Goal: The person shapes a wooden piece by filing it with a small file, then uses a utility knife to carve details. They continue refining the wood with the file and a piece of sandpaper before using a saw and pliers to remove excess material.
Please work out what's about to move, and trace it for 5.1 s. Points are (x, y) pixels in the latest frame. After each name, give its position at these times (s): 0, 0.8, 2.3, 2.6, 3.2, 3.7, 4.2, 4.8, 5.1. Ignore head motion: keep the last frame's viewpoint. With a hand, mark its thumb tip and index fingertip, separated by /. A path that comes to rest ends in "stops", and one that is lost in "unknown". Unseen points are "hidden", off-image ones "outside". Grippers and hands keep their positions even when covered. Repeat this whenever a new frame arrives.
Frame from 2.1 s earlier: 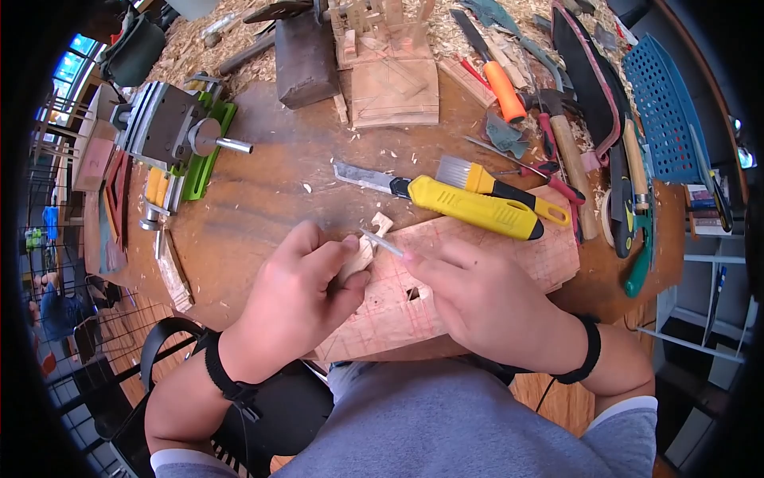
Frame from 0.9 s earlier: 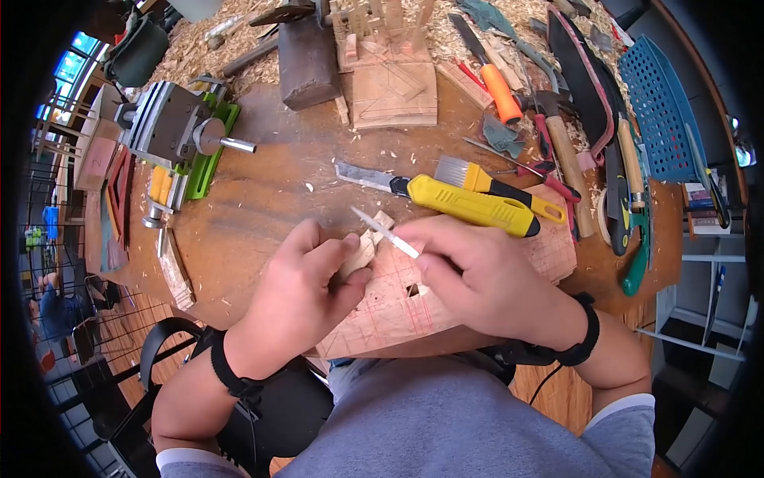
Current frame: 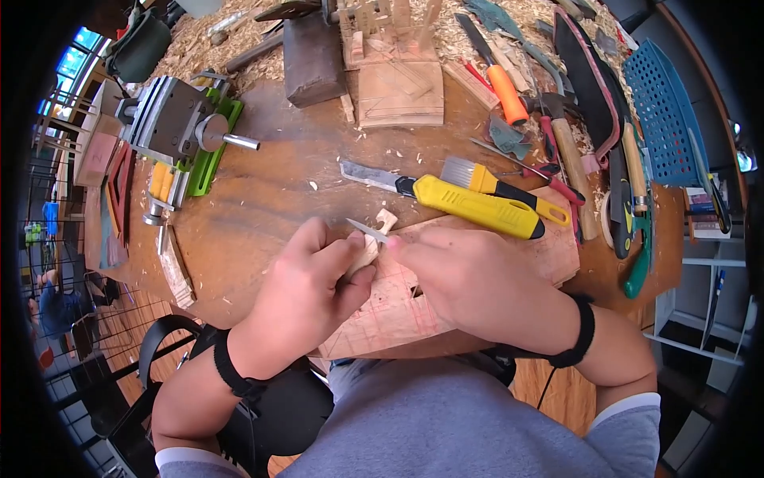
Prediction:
small metal needle file: (378, 235) (399, 230) (377, 217) (396, 238) (387, 225) (383, 245) (389, 254) (378, 235) (373, 239)
left hand: (361, 274)/(361, 243) (370, 278)/(356, 253) (381, 272)/(355, 262) (380, 273)/(357, 263) (370, 268)/(360, 257) (368, 270)/(366, 254) (377, 275)/(366, 268) (366, 265)/(361, 259) (366, 265)/(364, 258)
right hand: (427, 273)/(395, 246) (433, 265)/(408, 233) (417, 271)/(400, 232) (437, 290)/(417, 250) (431, 265)/(407, 236) (433, 284)/(405, 260) (437, 279)/(403, 257) (426, 269)/(399, 243) (423, 283)/(392, 252)

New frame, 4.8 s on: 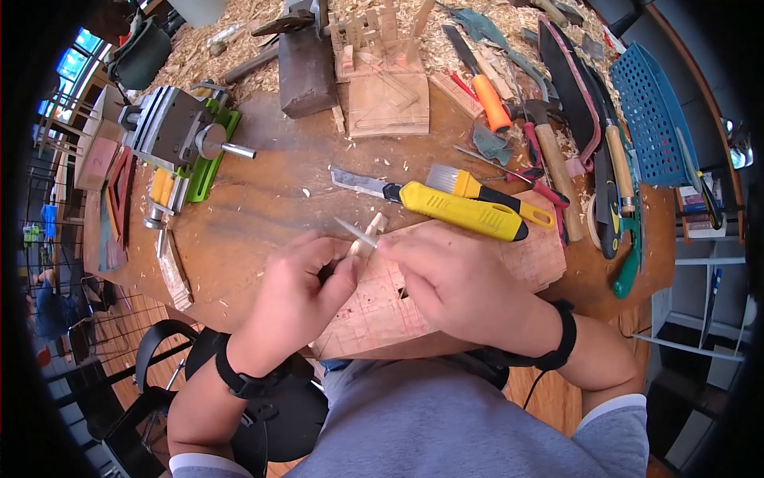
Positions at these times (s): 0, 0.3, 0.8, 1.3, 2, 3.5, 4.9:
small metal needle file: (365, 238) (360, 241) (371, 229) (379, 243) (371, 246) (382, 231) (373, 227)
right hand: (411, 270)/(385, 245) (409, 283)/(379, 253) (417, 272)/(391, 242) (418, 284)/(403, 258) (409, 292)/(395, 264) (417, 268)/(396, 242) (415, 272)/(395, 249)

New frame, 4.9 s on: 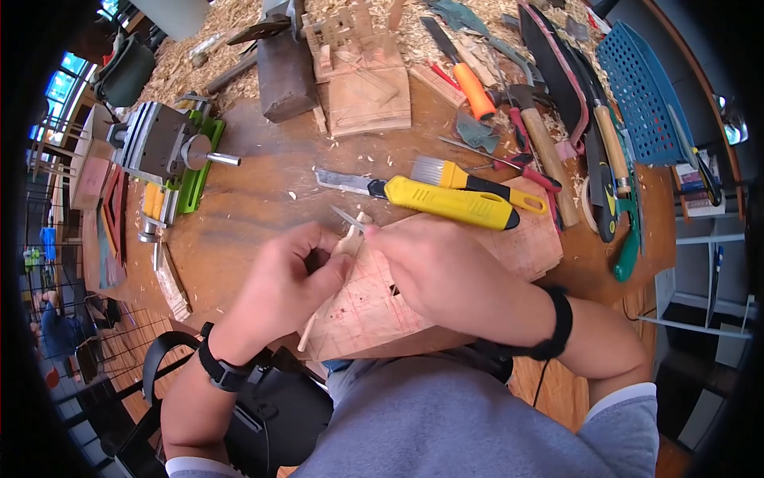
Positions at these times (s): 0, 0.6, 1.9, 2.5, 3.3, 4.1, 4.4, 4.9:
small carved wooden piece: (343, 263) (348, 267) (352, 274) (349, 274) (338, 267) (342, 286) (364, 294) (406, 221)
small metal needle file: (358, 225) (362, 223) (370, 252) (383, 229) (416, 232) (412, 268) (417, 266) (424, 257)
left hand: (346, 265)/(340, 263) (355, 280)/(347, 272) (350, 266)/(346, 259) (347, 265)/(346, 257) (345, 263)/(354, 244) (342, 305)/(355, 265) (354, 378)/(378, 266) (399, 247)/(399, 232)
right hand: (404, 267)/(383, 245) (408, 247)/(383, 225) (414, 289)/(393, 258) (421, 278)/(401, 251) (465, 275)/(446, 246) (467, 293)/(442, 283) (466, 291)/(442, 275) (467, 279)/(440, 262)

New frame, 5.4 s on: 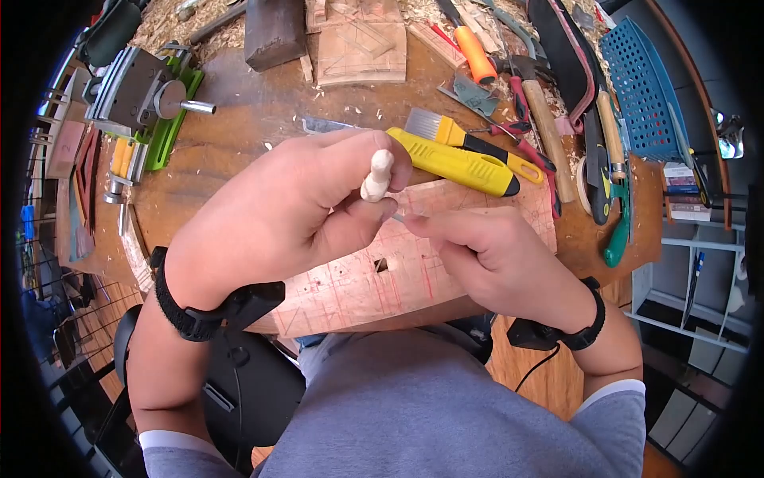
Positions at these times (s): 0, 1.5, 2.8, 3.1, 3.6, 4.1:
small carved wooden piece: (375, 185) (359, 188) (329, 147) (303, 125) (348, 76) (384, 79)
left hand: (376, 208)/(386, 189) (381, 208)/(392, 193) (336, 155)/(355, 136) (325, 133)/(344, 108) (357, 76)/(361, 68) (399, 127)/(418, 86)
right hand: (440, 244)/(410, 224) (433, 252)/(414, 216) (446, 247)/(424, 218) (446, 248)/(449, 240) (447, 171)/(439, 170) (431, 165)/(419, 148)

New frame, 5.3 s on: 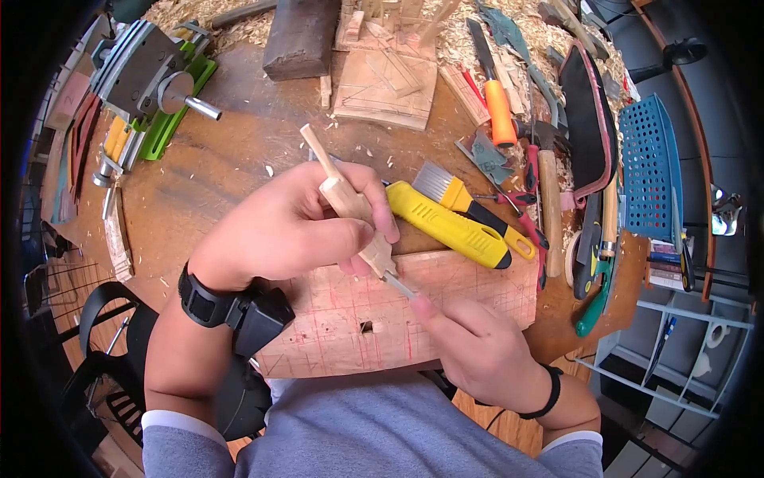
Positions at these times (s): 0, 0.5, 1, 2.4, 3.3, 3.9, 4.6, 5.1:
small carved wooden piece: (349, 206) (349, 207) (354, 224) (364, 249) (367, 263) (366, 262) (350, 271) (351, 236)
small metal needle file: (402, 288) (403, 288) (443, 313) (404, 302) (409, 305) (411, 304) (439, 320) (417, 289)
left hand: (360, 238)/(383, 230) (364, 239)/(385, 232) (365, 261)/(389, 255) (361, 276)/(385, 273) (367, 283)/(394, 279) (379, 283)/(398, 277) (384, 294)/(392, 271) (413, 262)/(372, 246)
right hand: (444, 340)/(419, 302) (447, 339)/(421, 300) (467, 343)/(450, 318) (445, 335)/(422, 310) (444, 339)/(424, 317) (451, 356)/(425, 322) (475, 352)/(451, 337) (454, 339)/(437, 306)

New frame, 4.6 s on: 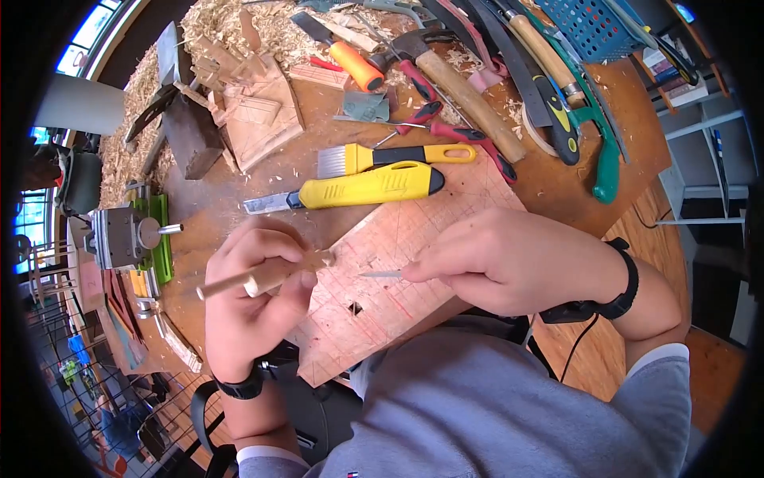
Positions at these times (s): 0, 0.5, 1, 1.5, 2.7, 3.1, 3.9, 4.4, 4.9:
small carved wooden piece: (270, 276) (260, 252) (264, 241) (260, 242) (283, 259) (166, 238) (211, 220) (211, 224) (206, 231)
small metal needle file: (389, 274) (355, 257) (347, 259) (352, 258) (351, 266) (343, 253) (288, 219) (280, 219) (288, 217)
wooden board with red grid lines: (394, 265) (394, 265) (394, 265) (394, 265) (394, 265) (358, 243) (311, 228) stops
yellow utility knife: (350, 189) (350, 189) (350, 189) (350, 189) (350, 189) (326, 168) (288, 157) stops
yellow and black paintbrush: (388, 155) (388, 155) (388, 155) (388, 155) (388, 155) (369, 124) (335, 111) stops
left hand: (314, 278)/(302, 258) (316, 242)/(288, 248) (307, 216)/(296, 237) (302, 219)/(292, 237) (322, 247)/(304, 255) (198, 202)/(198, 222) (241, 207)/(234, 215) (246, 217)/(236, 219) (242, 223)/(236, 223)
right hand: (450, 287)/(413, 284) (423, 284)/(381, 263) (402, 290)/(365, 265) (406, 296)/(369, 263) (406, 304)/(368, 270) (371, 280)/(348, 235) (335, 229)/(297, 215) (324, 228)/(291, 218) (333, 225)/(300, 214)

